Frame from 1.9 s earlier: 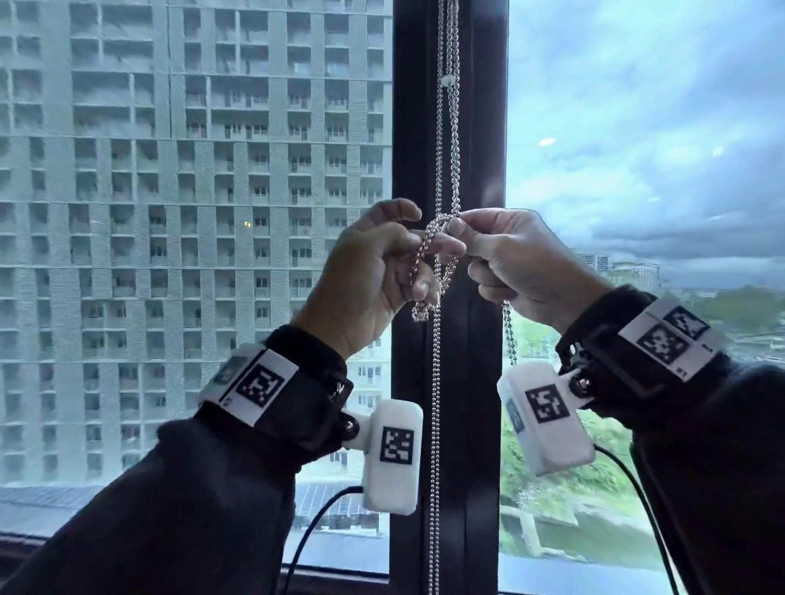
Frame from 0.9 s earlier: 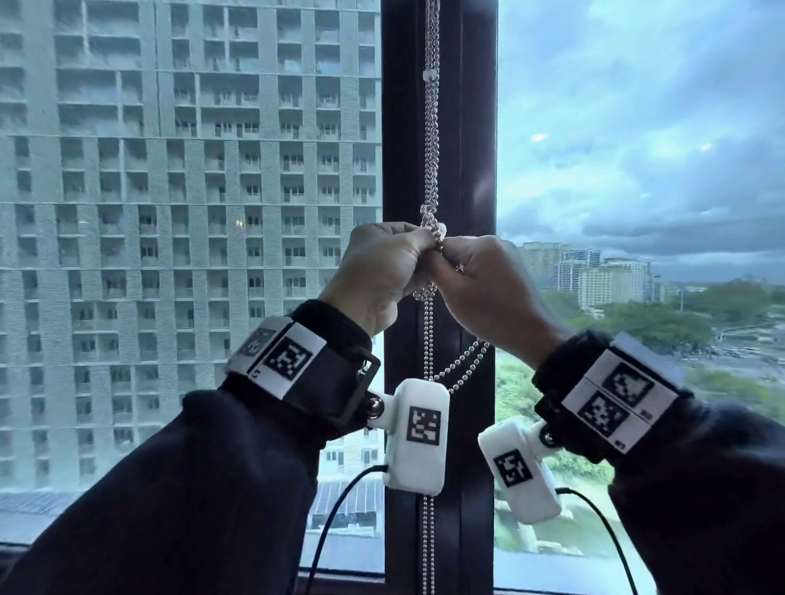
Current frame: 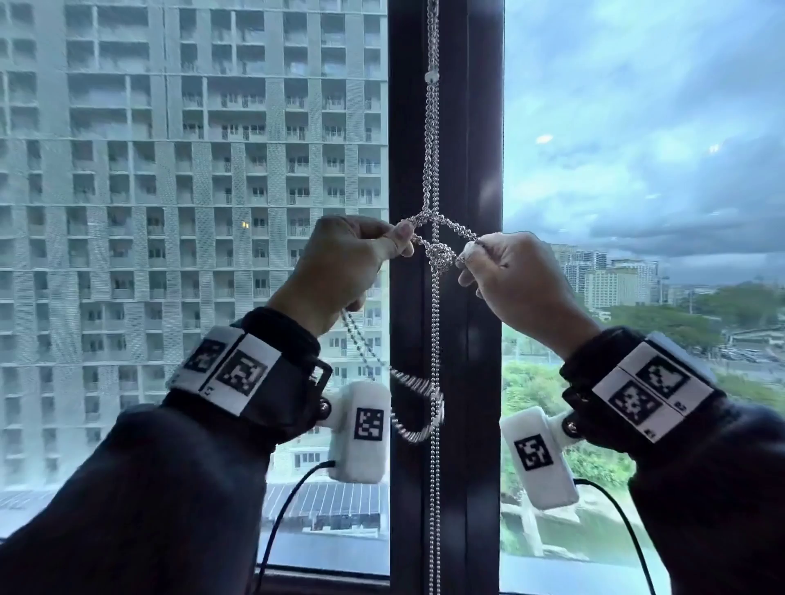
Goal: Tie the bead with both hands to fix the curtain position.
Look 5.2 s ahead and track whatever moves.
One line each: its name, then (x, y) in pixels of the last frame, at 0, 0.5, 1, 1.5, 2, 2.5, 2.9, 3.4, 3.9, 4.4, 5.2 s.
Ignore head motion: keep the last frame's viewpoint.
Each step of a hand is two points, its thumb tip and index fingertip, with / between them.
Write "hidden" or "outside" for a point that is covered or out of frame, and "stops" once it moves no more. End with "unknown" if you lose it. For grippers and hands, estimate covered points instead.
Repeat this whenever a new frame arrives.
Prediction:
silver beaded blind chain: (438, 253) (439, 283) (444, 311) (435, 333) (421, 318) (428, 286) (423, 283) (403, 317) (408, 299) (408, 288) (432, 285)
left hand: (408, 224)/(406, 254) (430, 316)/(418, 347) (435, 347)/(410, 372) (445, 381)/(420, 411) (425, 246)/(430, 285) (442, 234)/(448, 271) (437, 240)/(444, 271) (421, 212)/(439, 236) (401, 211)/(404, 257) (413, 234)/(444, 238) (405, 248)/(433, 263)
right hand: (469, 245)/(472, 279) (451, 281)/(416, 254) (434, 289)/(438, 289) (416, 285)/(425, 319) (415, 299)/(402, 337) (417, 287)/(412, 324) (411, 289)/(410, 322) (409, 331)/(430, 378) (491, 261)/(482, 279) (424, 243)/(407, 249) (433, 249)/(428, 267)

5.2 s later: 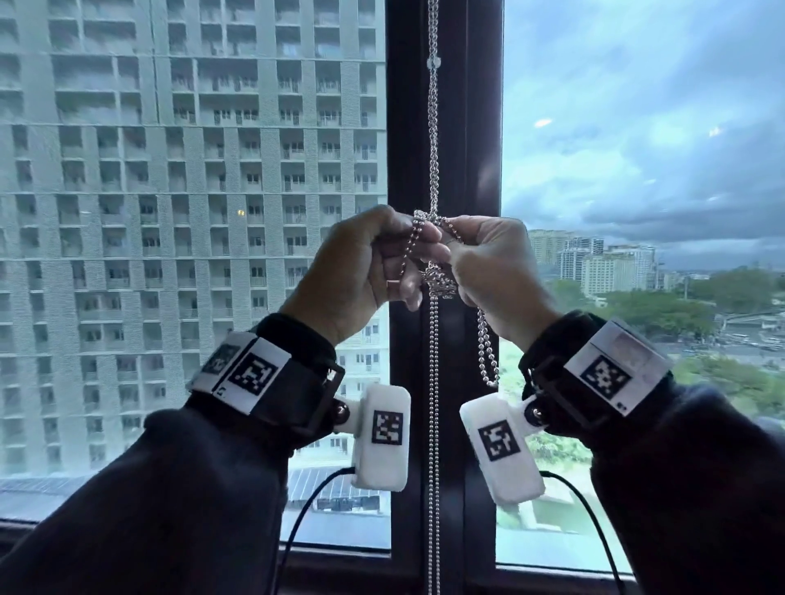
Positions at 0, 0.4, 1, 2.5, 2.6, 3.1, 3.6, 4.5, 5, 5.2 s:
silver beaded blind chain: (432, 267) (421, 257) (421, 252) (439, 277) (436, 287) (451, 318) (434, 308) (427, 299) (429, 302) (419, 303)
left hand: (406, 230)/(434, 245) (435, 244)/(431, 262) (434, 247)/(432, 255) (450, 299)/(434, 333) (450, 306)/(440, 338) (456, 345)/(433, 378) (422, 355)/(422, 375) (431, 211)/(452, 217) (435, 219)/(442, 249) (409, 224)/(418, 259)
right hand: (433, 232)/(428, 249) (430, 240)/(429, 253) (437, 253)/(446, 296) (436, 289)/(430, 276) (411, 265)/(420, 278) (446, 218)/(451, 279) (423, 236)/(426, 280) (417, 263)/(407, 297) (419, 285)/(427, 340) (431, 292)/(465, 329)

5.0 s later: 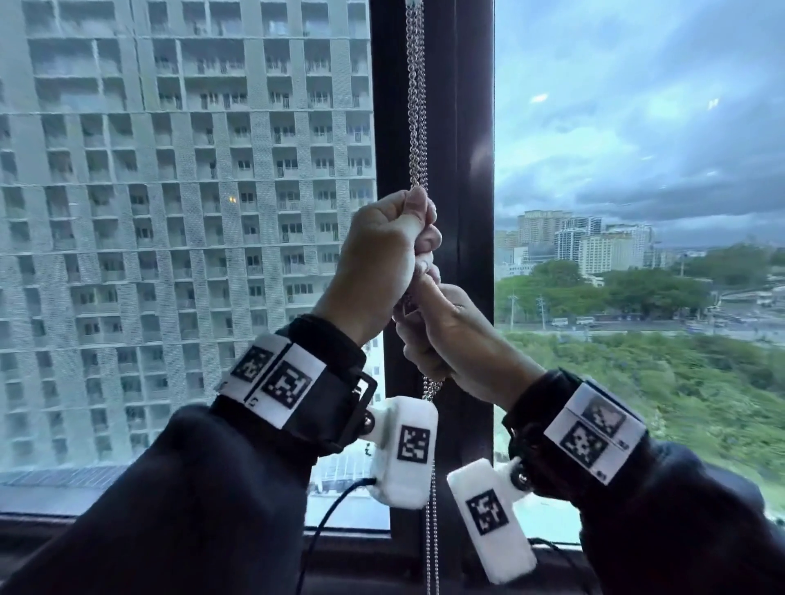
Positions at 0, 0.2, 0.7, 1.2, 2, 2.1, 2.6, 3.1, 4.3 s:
silver beaded blind chain: (416, 282) (406, 284) (420, 256) (422, 260) (424, 240) (422, 227) (421, 225) (435, 234) (426, 274)
left hand: (420, 195)/(428, 226) (393, 201)/(404, 238) (419, 228)/(426, 234) (423, 233)/(429, 243) (399, 223)/(437, 216) (418, 226)/(430, 220) (442, 209)/(433, 226) (423, 209)/(431, 220) (444, 301)/(407, 337)
right hand: (405, 265)/(414, 321) (418, 272)/(454, 309) (427, 202)/(428, 240) (427, 207)/(436, 241) (428, 224)/(421, 233) (414, 239)/(415, 244) (419, 232)/(429, 255) (450, 215)/(474, 262) (410, 228)/(413, 264)

